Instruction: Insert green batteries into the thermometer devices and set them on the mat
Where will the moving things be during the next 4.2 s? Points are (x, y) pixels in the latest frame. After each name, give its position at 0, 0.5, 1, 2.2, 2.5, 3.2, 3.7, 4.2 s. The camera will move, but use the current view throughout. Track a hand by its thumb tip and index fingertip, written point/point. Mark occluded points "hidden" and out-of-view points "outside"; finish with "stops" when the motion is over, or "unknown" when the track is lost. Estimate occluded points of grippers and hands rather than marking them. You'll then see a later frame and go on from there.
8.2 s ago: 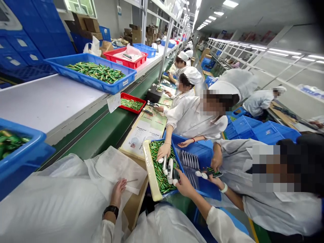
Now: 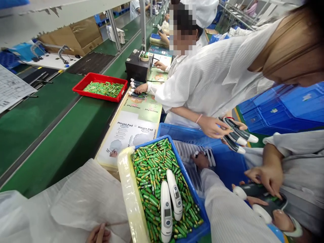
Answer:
bunch of three white and dark grey thermometers: hidden hidden (217, 194) (187, 213) (196, 236) outside outside outside
right hand: (193, 155)/(197, 154) (193, 173)/(194, 170) (204, 200)/(203, 193) (174, 188)/(173, 180) (202, 206)/(178, 184) outside outside outside

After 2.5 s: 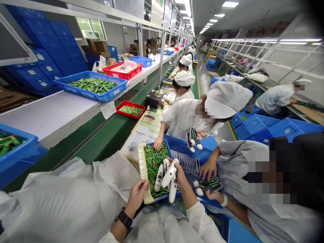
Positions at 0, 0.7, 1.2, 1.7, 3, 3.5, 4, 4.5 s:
bunch of three white and dark grey thermometers: (171, 178) (166, 205) (165, 204) (163, 213) (152, 212) (161, 218) (177, 206) (176, 193)
left hand: (148, 182)/(150, 184) (168, 209)/(166, 190) (166, 220)/(165, 197) (159, 208)/(158, 197) (149, 212)/(151, 194) unknown
right hand: (174, 163)/(167, 160) (177, 187)/(170, 176) (161, 195)/(162, 192) (167, 197)/(161, 190) (153, 187)/(154, 182) (154, 197)/(157, 203) (175, 184)/(178, 192) (177, 174)/(180, 183)

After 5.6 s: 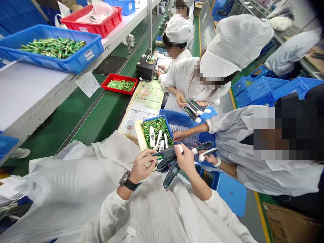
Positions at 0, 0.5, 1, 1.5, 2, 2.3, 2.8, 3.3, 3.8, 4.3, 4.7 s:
bunch of three white and dark grey thermometers: (168, 163) (170, 168) (174, 162) (174, 165) (173, 166) (175, 164) (177, 153) (174, 156) (174, 156) (174, 157) (174, 160)
green battery: (158, 157) (159, 164) (163, 157) (163, 159) (163, 162) (165, 158) (169, 143) (167, 145) (166, 146) (168, 147) (167, 150)
green battery: hidden hidden (162, 153) (162, 159) (163, 159) (165, 155) (170, 140) (168, 142) (166, 143) (168, 144) (167, 147)
left hand: (155, 162)/(158, 162) (149, 130)/(149, 130) (157, 153)/(160, 149) (165, 158)/(168, 156) (148, 133)/(149, 132) (150, 131)/(150, 132) (163, 161)/(164, 159) (167, 162)/(167, 161) (166, 166)/(168, 163) (152, 145)/(153, 145) (149, 142)/(149, 143)
right hand: (176, 147)/(176, 152) (177, 152)/(177, 157) (182, 147)/(182, 153) (180, 147)/(180, 154) (181, 150)/(181, 156) (184, 148)/(184, 155) (189, 140)/(187, 149) (188, 141)/(187, 150) (187, 142)/(185, 151) (187, 144)/(186, 153) (187, 147)/(185, 154)

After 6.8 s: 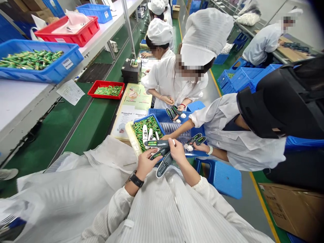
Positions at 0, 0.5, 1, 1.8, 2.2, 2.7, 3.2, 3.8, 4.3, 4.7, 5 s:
bunch of three white and dark grey thermometers: (161, 154) (157, 157) (161, 157) (161, 148) (157, 147) (157, 144) (160, 143) (159, 142) (156, 142) (156, 143) (158, 146)
green battery: (152, 145) (148, 149) (152, 149) (153, 140) (150, 140) (150, 137) (151, 135) (151, 135) (148, 135) (149, 136) (151, 138)
green battery: (152, 142) (148, 147) (152, 146) (153, 137) (150, 137) (150, 134) (151, 132) (151, 132) (148, 132) (149, 133) (150, 136)
green battery: hidden hidden (159, 161) (158, 151) (154, 150) (154, 147) (155, 145) (155, 145) (153, 145) (154, 146) (155, 148)
green battery: (154, 155) (156, 157) (157, 158) (157, 149) (153, 148) (153, 145) (155, 143) (154, 143) (152, 143) (154, 144) (155, 146)
green battery: hidden hidden hidden (150, 162) (156, 161) (156, 159) (160, 158) (160, 158) (156, 157) (159, 160) (160, 162)
left hand: (161, 157)/(159, 151) (159, 156)/(158, 152) (141, 142)/(139, 140) (154, 162)/(155, 154) (158, 163)/(160, 161) (158, 161)/(160, 160) (161, 163)/(163, 158) (159, 162)/(162, 157) (157, 160)/(160, 158) (144, 152)/(145, 151) (147, 151)/(147, 152)
right hand: (169, 139)/(168, 145) (164, 141)/(166, 148) (168, 142)/(170, 149) (170, 137)/(169, 143) (165, 135)/(166, 142) (165, 132)/(166, 139) (167, 131)/(167, 137) (167, 131)/(167, 137) (164, 131)/(165, 136) (166, 132)/(166, 137) (168, 135)/(168, 139)

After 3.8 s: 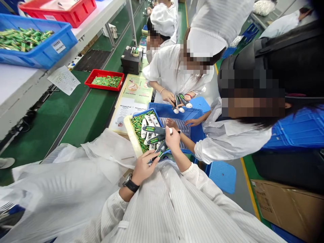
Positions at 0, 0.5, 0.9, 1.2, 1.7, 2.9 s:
bunch of three white and dark grey thermometers: (158, 138) (155, 138) (156, 139) (157, 141) (158, 141) (132, 151)
green battery: (150, 130) (147, 130) (148, 132) (150, 134) (151, 133) (116, 153)
green battery: (150, 128) (147, 127) (148, 129) (150, 131) (151, 130) (115, 152)
green battery: (154, 141) (152, 141) (153, 142) (154, 144) (155, 143) (126, 155)
green battery: (153, 139) (151, 139) (153, 140) (154, 142) (155, 141) (125, 154)
green battery: (158, 155) (155, 153) (157, 156) (158, 158) (160, 157) (137, 162)
green battery: hidden hidden hidden hidden (147, 154) (135, 162)
left hand: (158, 158)/(161, 153) (156, 157)/(159, 154) (142, 147)/(143, 146) (146, 146)/(145, 147) (153, 153)/(154, 152) (125, 164)/(126, 167)
right hand: (167, 127)/(167, 133) (164, 127)/(164, 132) (166, 129)/(166, 133) (167, 131)/(167, 136) (169, 130)/(168, 135) (126, 137)/(132, 140)

